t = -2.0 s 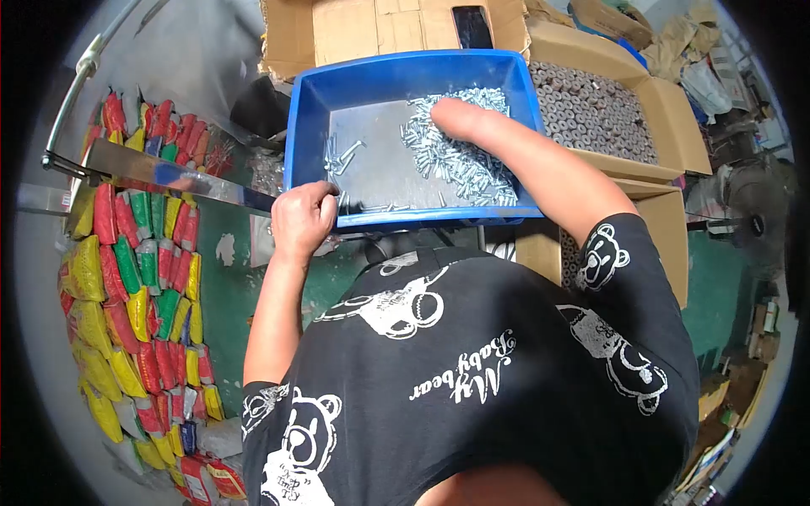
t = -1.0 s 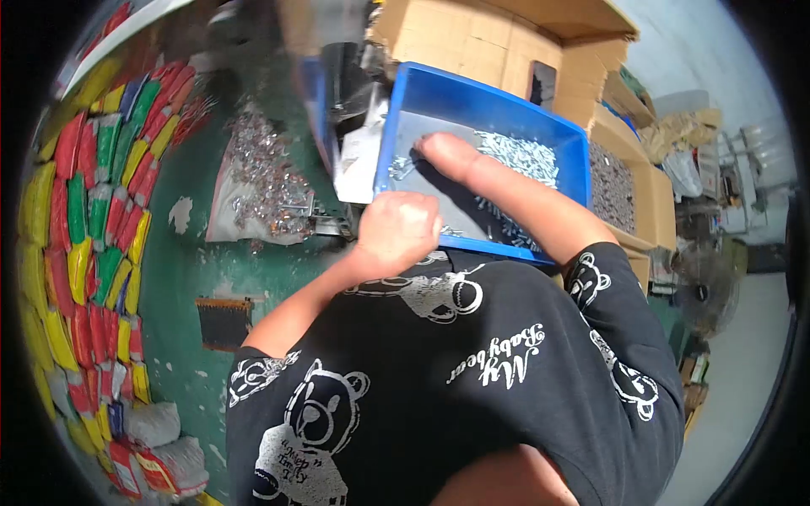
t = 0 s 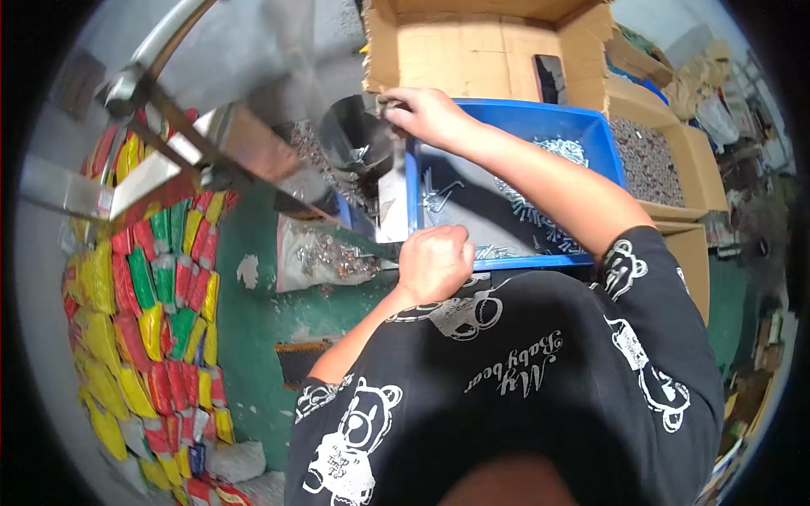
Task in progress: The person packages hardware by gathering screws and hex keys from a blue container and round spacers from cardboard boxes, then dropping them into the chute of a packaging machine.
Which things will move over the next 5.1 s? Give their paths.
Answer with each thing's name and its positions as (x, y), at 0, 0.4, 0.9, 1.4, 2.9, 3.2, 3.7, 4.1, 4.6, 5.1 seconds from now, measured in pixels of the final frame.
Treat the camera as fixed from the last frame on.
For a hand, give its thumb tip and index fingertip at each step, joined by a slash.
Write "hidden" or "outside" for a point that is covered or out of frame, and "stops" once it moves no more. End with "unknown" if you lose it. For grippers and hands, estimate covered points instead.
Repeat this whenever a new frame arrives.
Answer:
handful of small round spacers: hidden hidden hidden (670, 272) hidden (527, 108) (521, 63) (386, 108) hidden hidden
large round metal cap with orange inside: hidden hidden hidden hidden (508, 114) (508, 111) (495, 58) (356, 102) hidden hidden
left hand: (465, 243)/(460, 246) (474, 237)/(475, 228) (452, 237)/(454, 230) (462, 240)/(465, 234) (456, 251)/(459, 233) (455, 257)/(459, 233) (456, 256)/(457, 230) (462, 239)/(457, 239) stops
right hand: (386, 116)/(384, 103) (657, 194)/(649, 193) (626, 285)/(624, 285) (670, 257)/(664, 254) (502, 110)/(517, 105) (498, 110)/(518, 114) (499, 54)/(506, 67) (364, 100)/(367, 116) (538, 209)/(530, 195) (542, 207)/(533, 202)

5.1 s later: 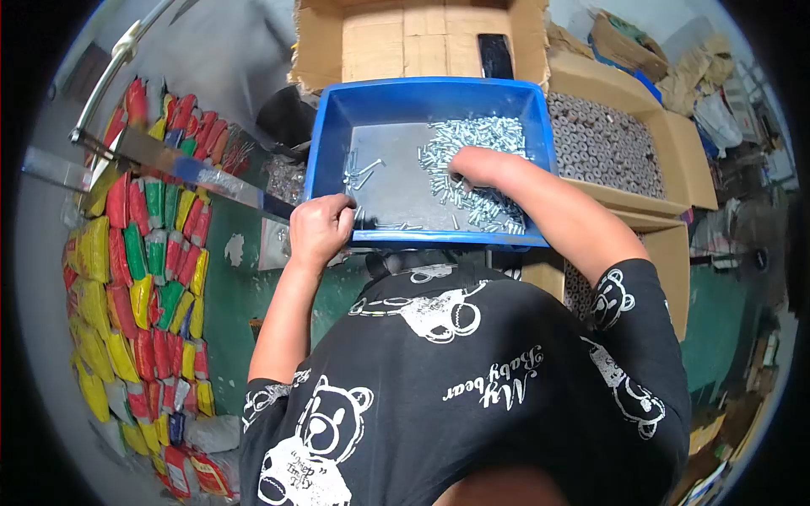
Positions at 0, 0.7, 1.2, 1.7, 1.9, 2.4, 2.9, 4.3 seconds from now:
small bunch of silver screws: (458, 177) (382, 147) (325, 129) (408, 122) hidden hidden hidden hidden
silver hex key: hidden (364, 167) (317, 133) hidden hidden hidden hidden hidden
left hand: (343, 208)/(347, 206) (346, 212)/(342, 218) (349, 217)/(344, 219) (347, 213)/(346, 212) (347, 213)/(354, 205) (409, 227)/(483, 181) (382, 40)/outside (338, 216)/(333, 220)
right hand: (468, 187)/(459, 181) (377, 150)/(378, 144) (320, 135)/(328, 135) (403, 103)/(396, 103) (603, 159)/(595, 152) (579, 289)/(581, 291) (602, 270)/(600, 268) (411, 91)/(416, 86)

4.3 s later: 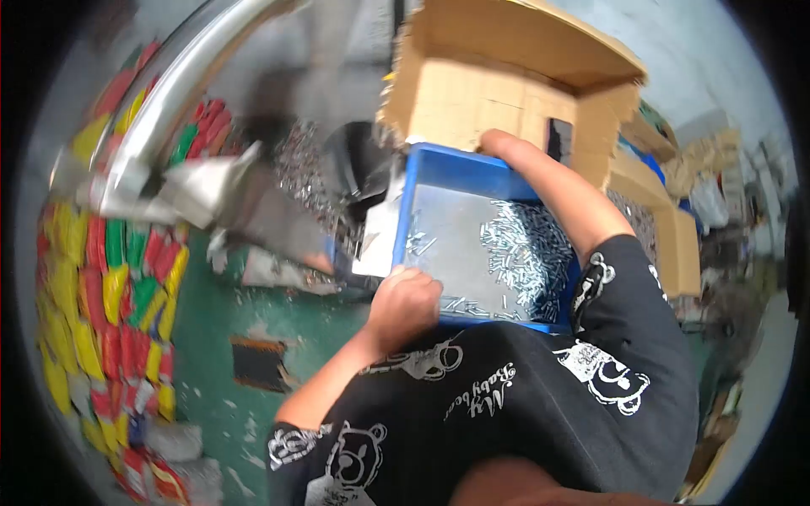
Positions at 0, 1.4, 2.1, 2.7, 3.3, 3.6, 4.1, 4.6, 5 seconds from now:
handful of small round spacers: hidden hidden (534, 136) (552, 124) (525, 144) (524, 147) (520, 135) (513, 128) (507, 121)
large round metal cap with orange inside: hidden hidden (518, 122) (530, 111) hidden hidden hidden hidden hidden
left hand: (430, 297)/(428, 302) (432, 304)/(426, 302) (433, 297)/(428, 301) (438, 302)/(435, 301) (401, 321)/(421, 310) (407, 307)/(429, 302) (424, 306)/(441, 291) (406, 318)/(428, 298) (412, 311)/(434, 293)
right hand: (479, 159)/(482, 154) (532, 176)/(534, 176) (527, 110)/(512, 111) (540, 96)/(529, 100) (517, 153)/(515, 150) (516, 155)/(514, 153) (515, 142)/(512, 134) (510, 169)/(498, 164) (506, 142)/(496, 135)

